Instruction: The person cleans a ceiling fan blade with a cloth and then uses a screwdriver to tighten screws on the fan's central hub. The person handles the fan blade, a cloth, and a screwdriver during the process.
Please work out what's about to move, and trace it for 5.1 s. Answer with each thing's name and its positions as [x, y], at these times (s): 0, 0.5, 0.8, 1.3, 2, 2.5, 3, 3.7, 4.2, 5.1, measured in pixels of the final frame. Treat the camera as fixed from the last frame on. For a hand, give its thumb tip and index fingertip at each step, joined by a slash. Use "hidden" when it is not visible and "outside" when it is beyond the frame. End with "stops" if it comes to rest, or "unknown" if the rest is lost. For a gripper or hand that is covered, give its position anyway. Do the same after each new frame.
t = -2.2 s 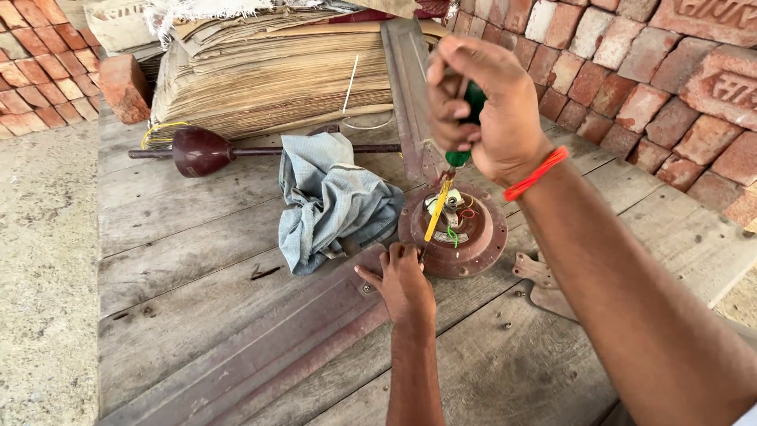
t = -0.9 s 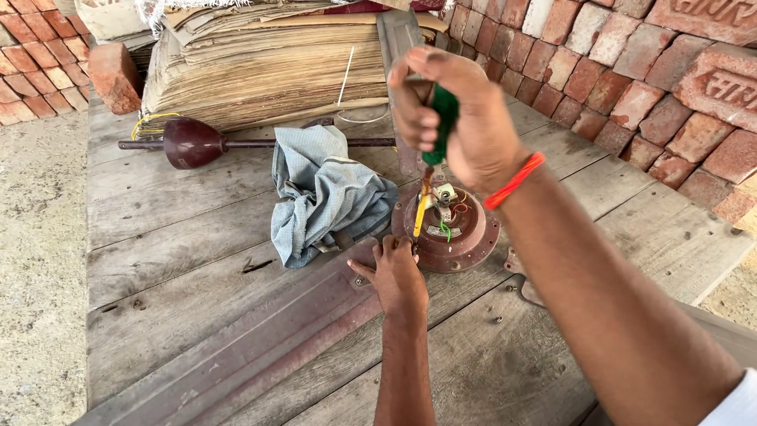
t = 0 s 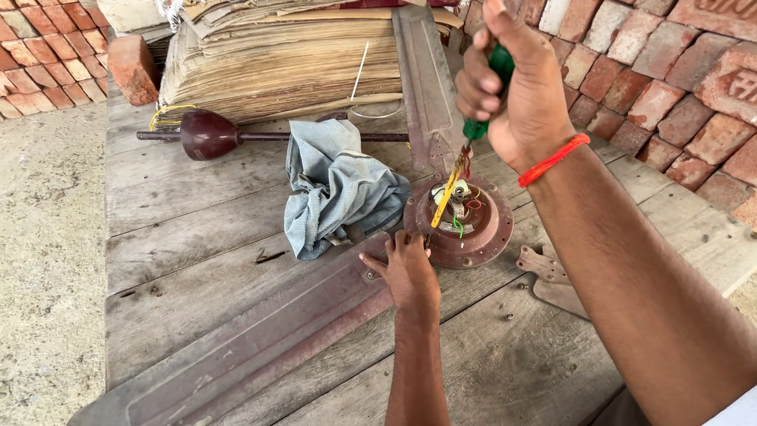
green-handled screwdriver with yellow shaft: [466, 149] [463, 157] [447, 160] [465, 153] [466, 146] [443, 153] [431, 154] [422, 148] [433, 160] [436, 152]
right hand: [497, 19]/[483, 64] [481, 23]/[482, 77] [462, 35]/[456, 85] [491, 30]/[474, 74] [479, 26]/[491, 65] [447, 49]/[454, 74] [428, 44]/[432, 82] [421, 20]/[404, 71] [420, 27]/[437, 83] [421, 34]/[439, 83]

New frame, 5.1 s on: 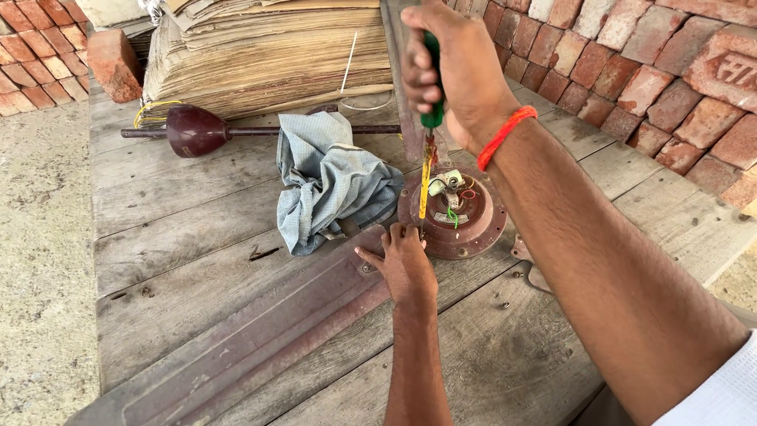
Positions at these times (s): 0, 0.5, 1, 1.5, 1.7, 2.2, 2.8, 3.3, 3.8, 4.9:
green-handled screwdriver with yellow shaft: [431, 137] [430, 135] [448, 140] [440, 146] [436, 131] [449, 132] [423, 149] [399, 150] [451, 131] [460, 130]
right hand: [411, 14]/[431, 65] outside/[419, 38] [442, 1]/[460, 63] [437, 26]/[446, 68] outside/[435, 41] outside/[462, 50] [405, 28]/[417, 72] [365, 37]/[385, 85] [472, 5]/[475, 50] outside/[482, 59]

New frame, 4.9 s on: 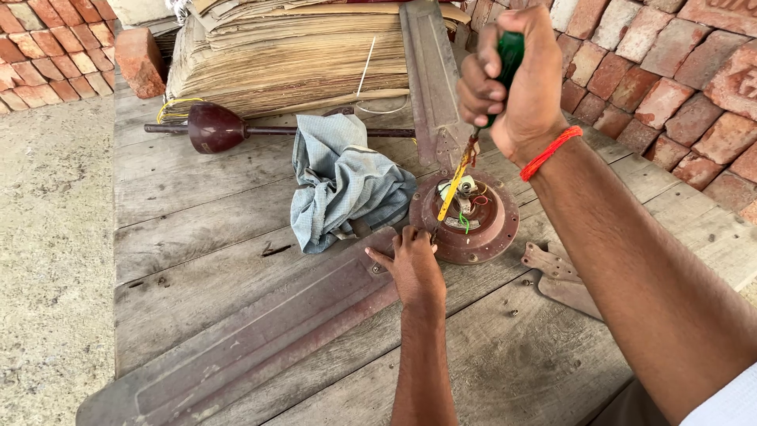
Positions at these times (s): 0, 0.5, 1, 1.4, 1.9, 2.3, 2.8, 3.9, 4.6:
green-handled screwdriver with yellow shaft: [475, 137] [415, 156] [478, 135] [471, 137] [450, 143] [450, 145] [439, 152] [422, 136] [430, 136]
left hand: [428, 254]/[429, 246] [427, 249]/[428, 243] [427, 250]/[428, 247] [427, 249]/[413, 215] [429, 252]/[412, 209] [431, 252]/[411, 205] [430, 251]/[411, 212] [427, 253]/[412, 229] [440, 127]/[421, 97]
right hand: [510, 12]/[499, 69] [406, 47]/[407, 109] [489, 14]/[488, 78] [499, 17]/[495, 88] [462, 39]/[466, 107] [469, 38]/[468, 103] [463, 56]/[453, 116] [420, 24]/[396, 49] [415, 38]/[386, 68]

